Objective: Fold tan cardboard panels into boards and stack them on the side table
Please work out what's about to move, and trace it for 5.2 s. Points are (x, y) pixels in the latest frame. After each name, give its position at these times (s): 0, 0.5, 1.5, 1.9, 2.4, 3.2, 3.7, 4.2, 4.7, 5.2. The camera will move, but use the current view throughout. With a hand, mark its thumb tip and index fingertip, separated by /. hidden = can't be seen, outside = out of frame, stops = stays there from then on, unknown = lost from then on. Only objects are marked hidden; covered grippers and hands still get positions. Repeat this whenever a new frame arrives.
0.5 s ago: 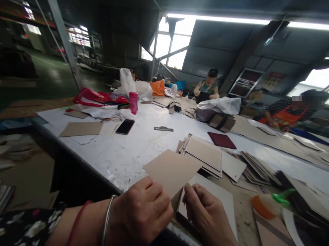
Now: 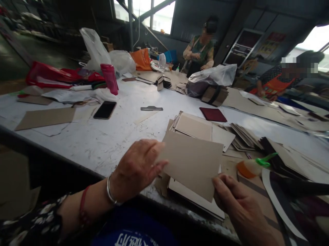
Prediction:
tan cardboard panel: (191, 163) (201, 175) (199, 182) (198, 179) (197, 180) (198, 182) (198, 182) (196, 180) (199, 183) (196, 181)
left hand: (167, 164)/(167, 151) (176, 166)/(173, 168) (176, 173)/(174, 176) (176, 174)/(174, 176) (177, 175)/(173, 176) (176, 174)/(174, 177) (175, 182)/(177, 173) (174, 189)/(181, 178) stops
right hand: (212, 180)/(216, 195) (227, 192)/(230, 205) (220, 196)/(223, 207) (220, 195)/(224, 207) (221, 195)/(225, 207) (221, 196)/(219, 204) (219, 196)/(219, 204) (220, 198)/(222, 206) stops

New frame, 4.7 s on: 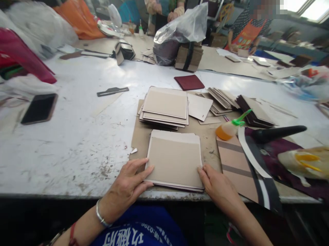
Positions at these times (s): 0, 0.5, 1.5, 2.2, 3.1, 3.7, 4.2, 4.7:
left hand: (145, 182)/(150, 168) (144, 182)/(149, 169) (144, 182)/(149, 168) (146, 184)/(150, 169) (144, 182)/(149, 169) (147, 182)/(154, 168) (149, 178)/(154, 168) (149, 179)/(157, 169)

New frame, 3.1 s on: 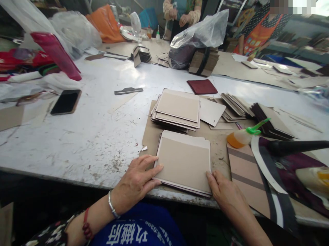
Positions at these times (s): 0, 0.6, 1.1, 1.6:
left hand: (158, 179)/(163, 168) (160, 180)/(167, 167) (162, 176)/(167, 167) (162, 177)/(171, 168)

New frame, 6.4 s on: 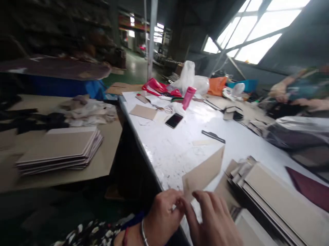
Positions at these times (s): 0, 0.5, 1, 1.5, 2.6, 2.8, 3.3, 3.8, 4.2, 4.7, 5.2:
tan cardboard panel: (249, 234) (249, 234) outside outside (284, 201) (276, 201) stops
off-white backing board: (252, 229) (252, 229) outside outside (285, 199) (277, 199) stops
tan cardboard panel: (205, 172) (237, 204) outside outside outside outside outside outside outside outside outside
left hand: (180, 198)/(185, 206) (207, 236)/(213, 233) outside/(228, 238) outside/(233, 244) (268, 191)/(265, 188) (258, 185)/(251, 170) (242, 243)/(228, 242) outside outside (229, 244)/(221, 244) (230, 245)/outside
right hand: (183, 203)/(189, 196) outside outside outside unknown

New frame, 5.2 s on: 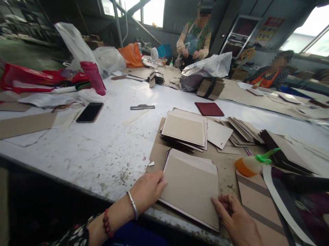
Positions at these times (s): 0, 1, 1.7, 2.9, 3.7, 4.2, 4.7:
left hand: (164, 181)/(161, 186) (166, 182)/(158, 188) (165, 182)/(159, 187) (166, 182)/(157, 188) (171, 207)/(177, 182) stops

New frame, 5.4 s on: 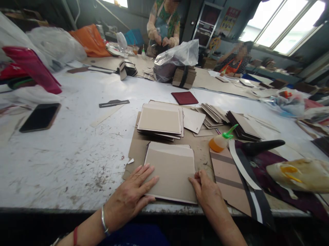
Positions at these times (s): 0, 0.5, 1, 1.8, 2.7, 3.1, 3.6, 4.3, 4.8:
right hand: (192, 178)/(196, 181) (194, 179)/(197, 180) (194, 179)/(197, 180) (192, 178)/(197, 180) (193, 177)/(197, 180) (194, 177)/(197, 180) (194, 178)/(197, 181) (193, 178)/(196, 181) (187, 167)/(189, 162)

